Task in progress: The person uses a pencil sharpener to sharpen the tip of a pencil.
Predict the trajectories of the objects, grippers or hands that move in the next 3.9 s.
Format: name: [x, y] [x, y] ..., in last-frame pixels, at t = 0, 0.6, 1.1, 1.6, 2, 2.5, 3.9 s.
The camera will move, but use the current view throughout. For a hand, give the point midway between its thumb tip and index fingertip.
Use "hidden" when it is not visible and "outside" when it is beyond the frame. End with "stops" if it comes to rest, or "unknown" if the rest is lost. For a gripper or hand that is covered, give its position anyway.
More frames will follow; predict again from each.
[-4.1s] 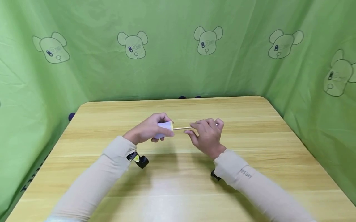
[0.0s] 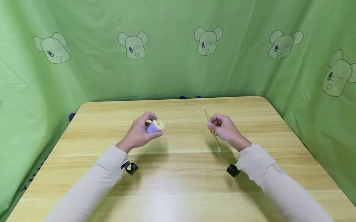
purple pencil sharpener with yellow lid: [155, 126] [151, 130] [151, 135] [149, 139] [149, 140] [149, 141] [151, 146]
yellow wooden pencil: [212, 129] [219, 134] [224, 137] [224, 143] [224, 145] [224, 146] [222, 150]
left hand: [168, 126] [162, 129] [161, 131] [159, 134] [159, 136] [159, 137] [162, 143]
right hand: [216, 124] [225, 126] [230, 130] [230, 135] [229, 137] [229, 138] [227, 142]

